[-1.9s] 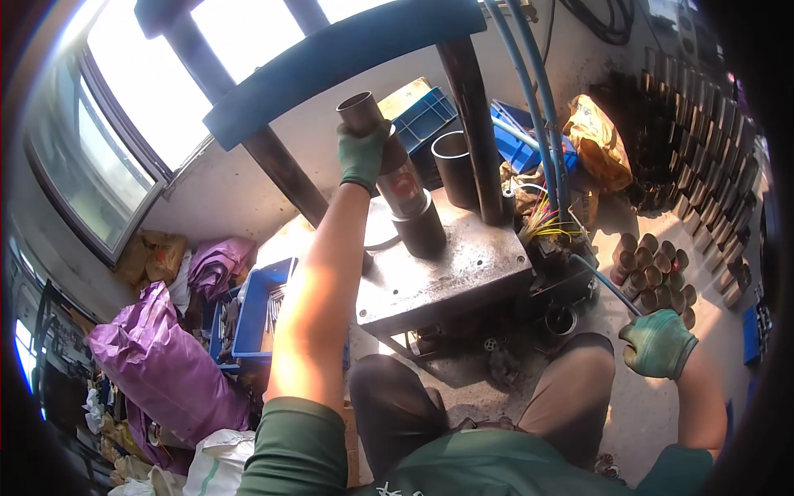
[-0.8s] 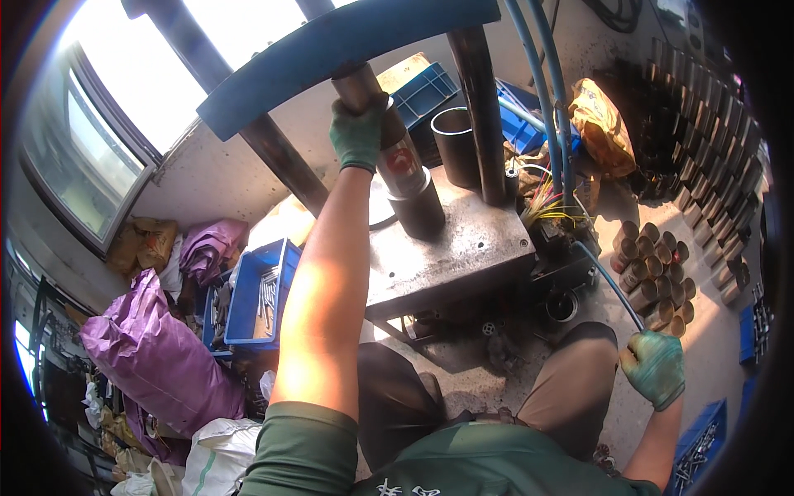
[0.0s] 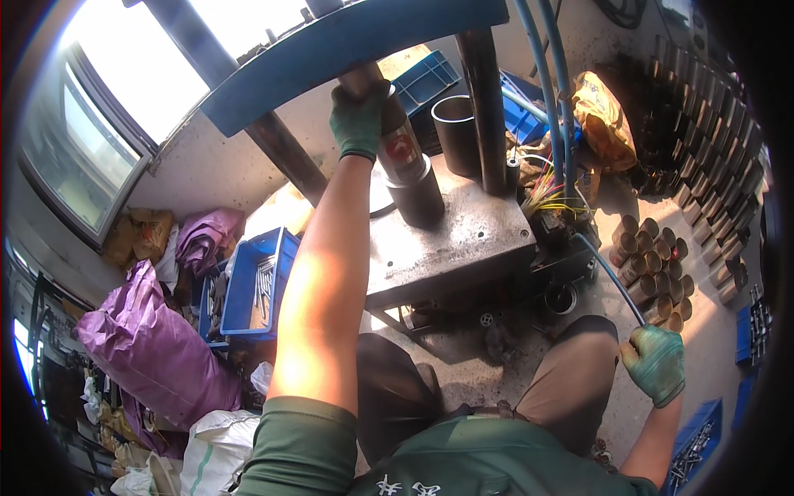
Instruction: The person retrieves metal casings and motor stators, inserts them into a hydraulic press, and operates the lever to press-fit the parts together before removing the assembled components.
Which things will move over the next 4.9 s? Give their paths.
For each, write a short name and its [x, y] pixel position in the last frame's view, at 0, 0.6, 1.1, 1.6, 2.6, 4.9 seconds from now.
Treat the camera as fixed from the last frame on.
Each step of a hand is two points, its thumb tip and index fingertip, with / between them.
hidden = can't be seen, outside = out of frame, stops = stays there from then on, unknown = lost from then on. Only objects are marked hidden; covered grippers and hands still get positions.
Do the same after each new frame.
short thin-walled steel tube: [362, 83] [367, 92] [370, 100] [377, 110] [403, 112] [365, 239]
press lever with ball knob: [614, 278] [614, 278] [614, 279] [614, 279] [605, 195] [607, 266]
left hand: [388, 84]/[351, 88] [391, 92]/[357, 97] [395, 102]/[361, 107] [402, 112]/[367, 112] [423, 128]/[386, 91] [194, 242]/[169, 239]
right hand: [628, 345]/[637, 350] [629, 346]/[638, 351] [629, 346]/[639, 351] [628, 346]/[639, 351] [615, 100]/[618, 76] unknown

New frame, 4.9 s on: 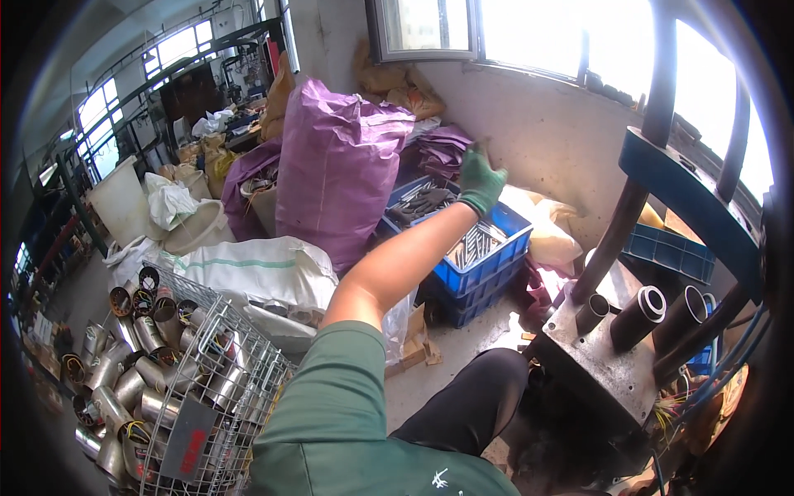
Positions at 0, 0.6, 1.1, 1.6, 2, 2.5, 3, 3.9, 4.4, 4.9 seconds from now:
wide dark steel sleeve: [636, 320] [636, 320] [635, 315] [636, 376] [633, 382] [631, 380] [643, 325] stops
narrow rusty steel sleeve: [653, 300] [653, 300] [648, 301] [626, 348] [617, 359] [582, 346] [578, 344] [632, 375] [638, 387] [654, 370]
copper-wound motor stator: hidden hidden hidden [625, 334] [615, 347] [560, 313] [555, 314] [618, 347] [597, 353] [618, 371]
left hand: [504, 165]/[490, 139] [633, 351]/[632, 343] [624, 326]/[622, 320] [627, 335]/[623, 322] [617, 352]/[615, 333] [578, 309]/[574, 303] [573, 310]/[568, 304] [620, 354]/[624, 330] [596, 324]/[601, 320] [622, 345]/[631, 337]

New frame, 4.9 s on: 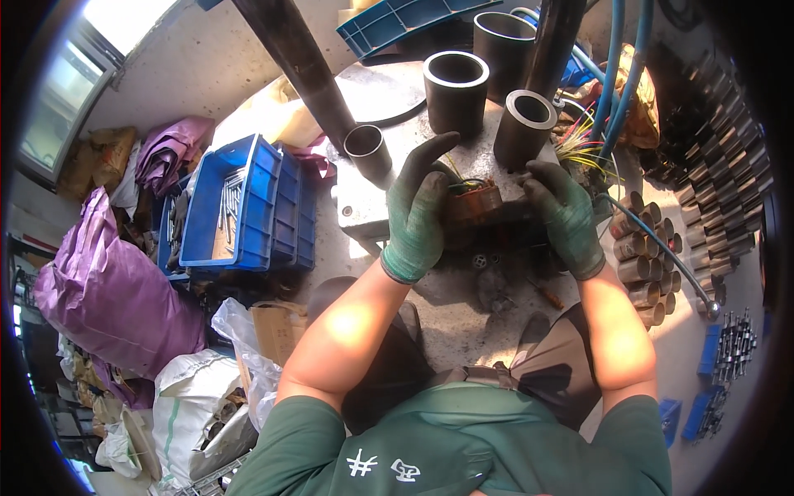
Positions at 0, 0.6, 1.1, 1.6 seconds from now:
copper-wound motor stator: [470, 201] [509, 222] [615, 267] [596, 459]
left hand: [439, 172]/[447, 140] [471, 177]/[473, 145] [467, 190]/[476, 165] [480, 213]/[485, 197]
right hand: [535, 181]/[531, 164] [536, 218]/[511, 210] [621, 274]/[629, 262] [600, 457]/[597, 461]

